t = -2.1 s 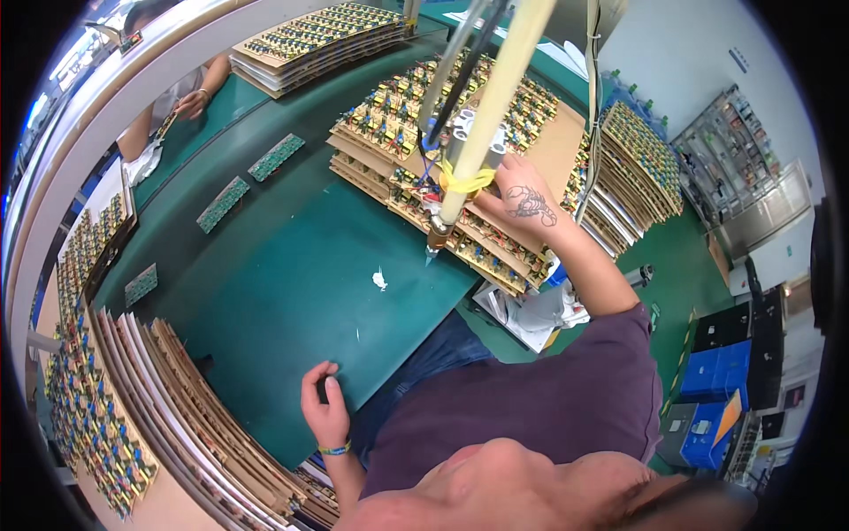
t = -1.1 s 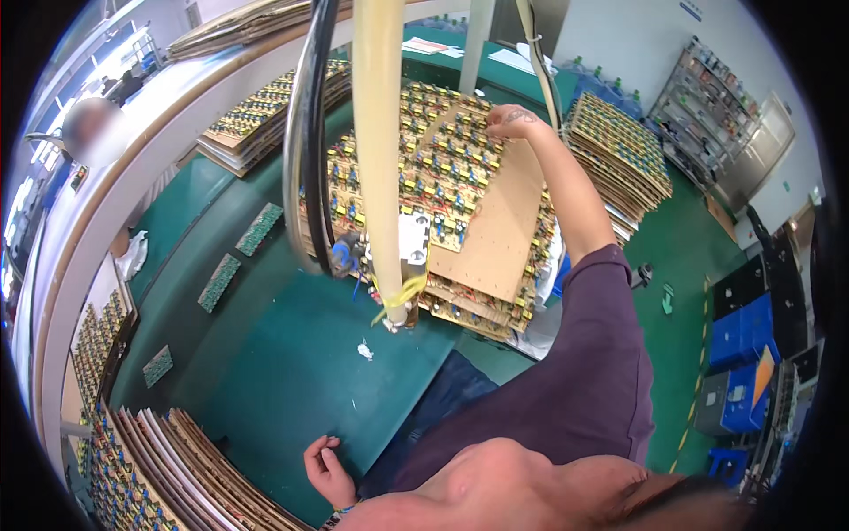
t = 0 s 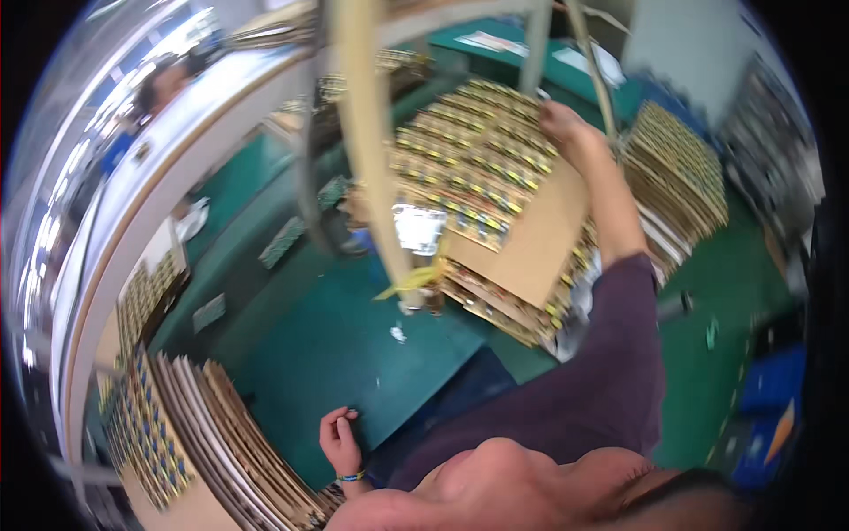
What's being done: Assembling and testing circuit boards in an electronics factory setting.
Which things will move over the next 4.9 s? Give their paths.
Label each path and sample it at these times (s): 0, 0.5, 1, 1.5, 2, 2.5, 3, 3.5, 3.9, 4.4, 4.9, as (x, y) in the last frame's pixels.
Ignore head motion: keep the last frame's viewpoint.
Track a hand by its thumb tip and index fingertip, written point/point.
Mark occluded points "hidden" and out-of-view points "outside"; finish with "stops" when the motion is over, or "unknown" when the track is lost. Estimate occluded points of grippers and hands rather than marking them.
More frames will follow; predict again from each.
circuit board with yellow and blue components 2: hidden (538, 143) (539, 139) (533, 128) (527, 124) hidden hidden hidden hidden hidden hidden
circuit board with yellow and blue components 6: (467, 227) (467, 227) (467, 227) (467, 227) (467, 227) (467, 227) (467, 227) (467, 227) (467, 227) (467, 227) (500, 209)
right hand: (547, 126)/(546, 118) (537, 144)/(542, 128) (535, 145)/(540, 133) (537, 134)/(543, 121) (522, 161)/(528, 149) (516, 149)/(523, 140) (506, 180)/(509, 161) (503, 171)/(508, 154) (489, 197)/(499, 182) (479, 202)/(482, 178) (481, 221)/(485, 196)

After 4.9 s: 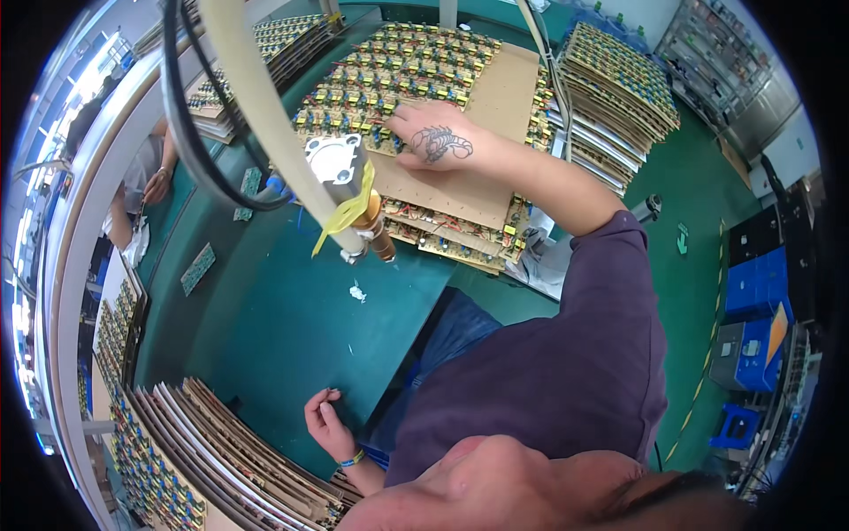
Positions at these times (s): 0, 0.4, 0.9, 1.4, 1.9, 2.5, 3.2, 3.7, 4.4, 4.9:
circuit board with green underside 1: (247, 194) (247, 194) (247, 187) (213, 220) (195, 284) (313, 412) (407, 189) (398, 197) hidden hidden
circuit board with green underside 2: (198, 268) (198, 268) (198, 268) (194, 271) (190, 332) (315, 412) (320, 384) (330, 386) (353, 390) (342, 387)
left hand: (324, 403)/(326, 393) (335, 400)/(336, 390) (345, 399)/(342, 389) (346, 390)/(345, 381) (345, 387)/(343, 377) (324, 409)/(324, 382) (316, 397)/(314, 380) (328, 398)/(323, 381) (354, 400)/(343, 374) (356, 395)/(342, 371)
right hand: (404, 156)/(403, 130) (437, 254)/(431, 238) (241, 210)/(246, 178) (230, 216)/(210, 197) (200, 285)/(197, 275) (343, 423)/(306, 382) (369, 170)/(353, 140) (407, 200)/(405, 177) (416, 172)/(389, 148) (486, 364)/(443, 335)

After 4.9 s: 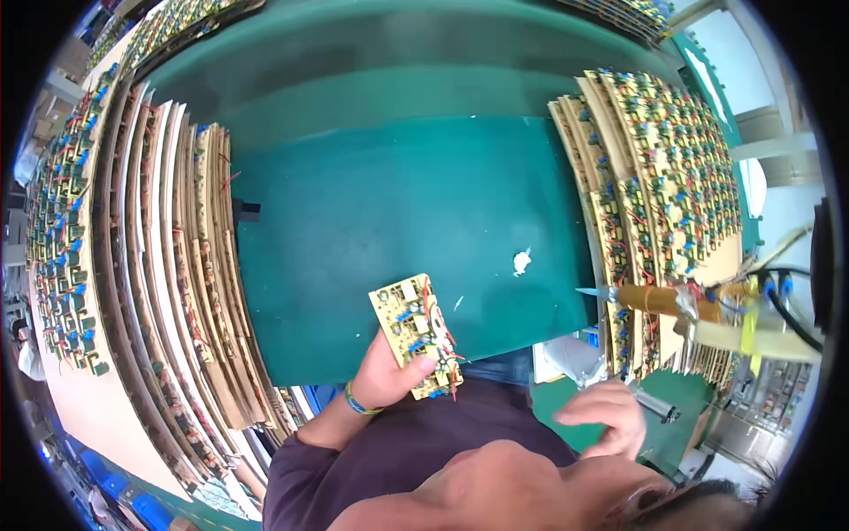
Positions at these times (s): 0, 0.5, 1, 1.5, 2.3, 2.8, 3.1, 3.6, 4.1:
circuit board with green underside 2: (415, 336) (508, 407) (776, 283) (749, 215) (732, 245) (725, 238) (725, 239) (724, 238) (731, 251)
left hand: (432, 364)/(433, 321) (513, 446)/(523, 391) (400, 346)/(400, 314) (379, 331)/(381, 310) (370, 323)/(374, 307) (377, 328)/(380, 311) (382, 330)/(386, 313) (394, 334)/(399, 321) (396, 338)/(400, 322)
right hand: (590, 455)/(585, 405) (495, 428)/(531, 378) (756, 296)/(768, 282) (737, 224)/(755, 218) (731, 228)/(730, 245) (730, 230)/(728, 245) (727, 235)/(728, 236) (725, 230)/(727, 229) (737, 315)/(728, 297)

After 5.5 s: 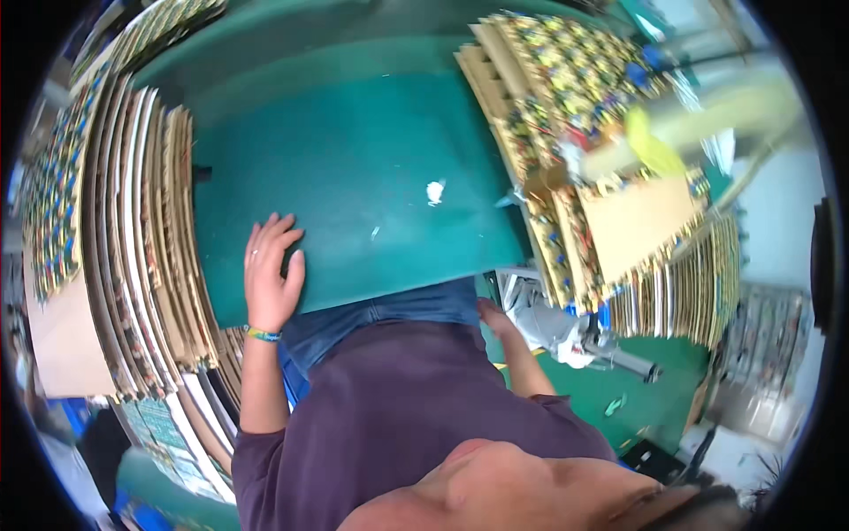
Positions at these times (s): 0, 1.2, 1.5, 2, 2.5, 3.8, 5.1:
glue dispenser with brass barrel and blue tip: (548, 182) (514, 156) (505, 153) (519, 170) (524, 171) (533, 174) (543, 187)
left hand: (299, 250)/(300, 231) (302, 264)/(304, 244) (303, 265)/(305, 244) (305, 267)/(307, 245) (386, 274)/(382, 228) (368, 251)/(369, 239) (331, 32)/(335, 26)
right hand: (480, 304)/(476, 301) (508, 154)/(500, 103) (496, 146)/(490, 108) (509, 155)/(500, 109) (509, 157)/(501, 112) (516, 160)/(510, 121) (536, 177)/(522, 142)

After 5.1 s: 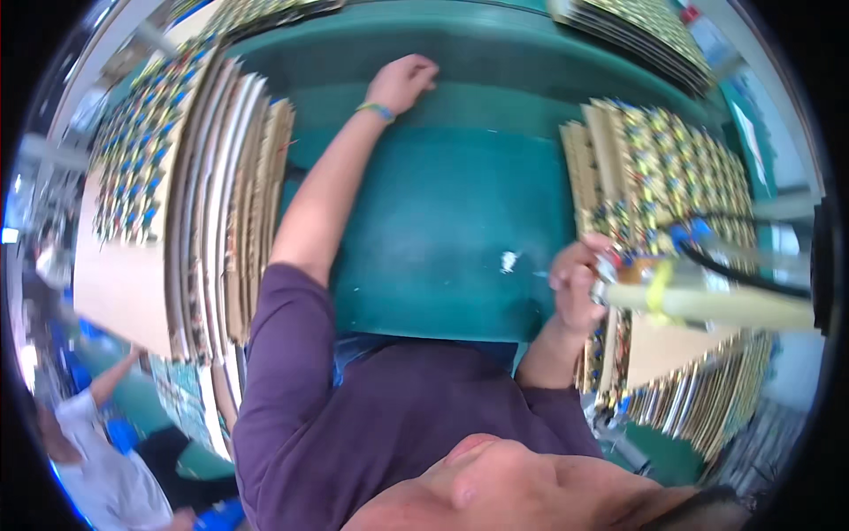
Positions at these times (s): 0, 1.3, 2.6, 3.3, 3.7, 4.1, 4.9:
glue dispenser with brass barrel and blue tip: (590, 276) (561, 291) (564, 288) (570, 305) (562, 316) (541, 352) (523, 369)
circuit board with yellow and blue components 1: hidden hidden (473, 239) (419, 298) (405, 298) (425, 316) (426, 325)
left hand: (422, 71)/(425, 65) (579, 157)/(594, 167) (426, 250)/(398, 209) (419, 332)/(431, 258) (414, 330)/(410, 265) (430, 338)/(431, 282) (431, 349)/(434, 290)
right hand: (586, 267)/(581, 230) (545, 289)/(552, 244) (527, 277)/(554, 223) (545, 303)/(550, 237) (542, 318)/(550, 236) (528, 351)/(533, 269) (509, 373)/(518, 294)

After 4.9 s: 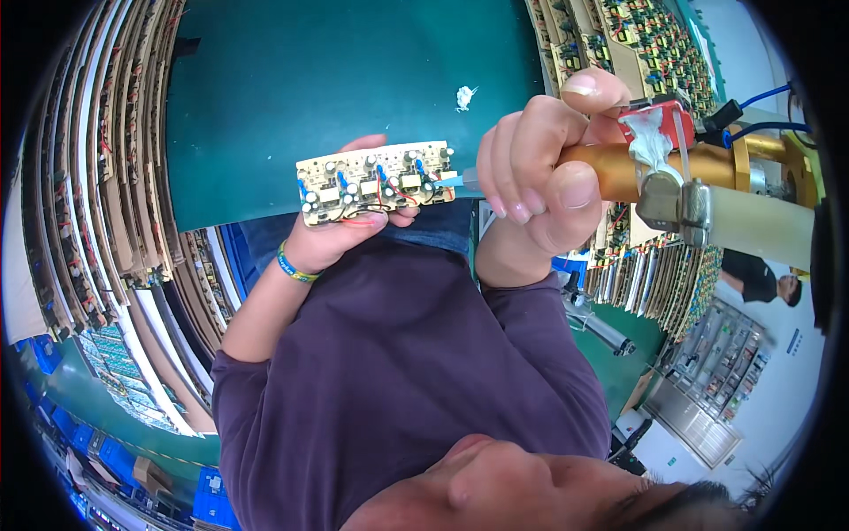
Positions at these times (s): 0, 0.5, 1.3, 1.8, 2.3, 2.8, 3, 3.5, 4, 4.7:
glue dispenser with brass barrel and blue tip: (600, 173) (594, 157) (597, 162) (588, 163) (579, 169) (587, 167) (587, 171) (585, 180) (585, 176) (569, 185)
circuit board with yellow and blue components 1: (375, 182) (368, 176) (367, 175) (378, 175) (385, 175) (388, 177) (388, 179) (395, 187) (395, 186) (404, 179)
left hand: (387, 211)/(382, 137) (383, 202)/(372, 132) (377, 200)/(371, 134) (388, 201)/(383, 133) (399, 204)/(393, 134) (400, 204)/(394, 135) (399, 208)/(395, 138) (406, 221)/(407, 146) (410, 216)/(405, 142) (420, 212)/(414, 140)
right hand: (576, 180)/(575, 50) (587, 171)/(574, 16) (574, 167)/(572, 58) (583, 177)/(567, 25) (561, 181)/(553, 65) (569, 185)/(559, 20) unknown

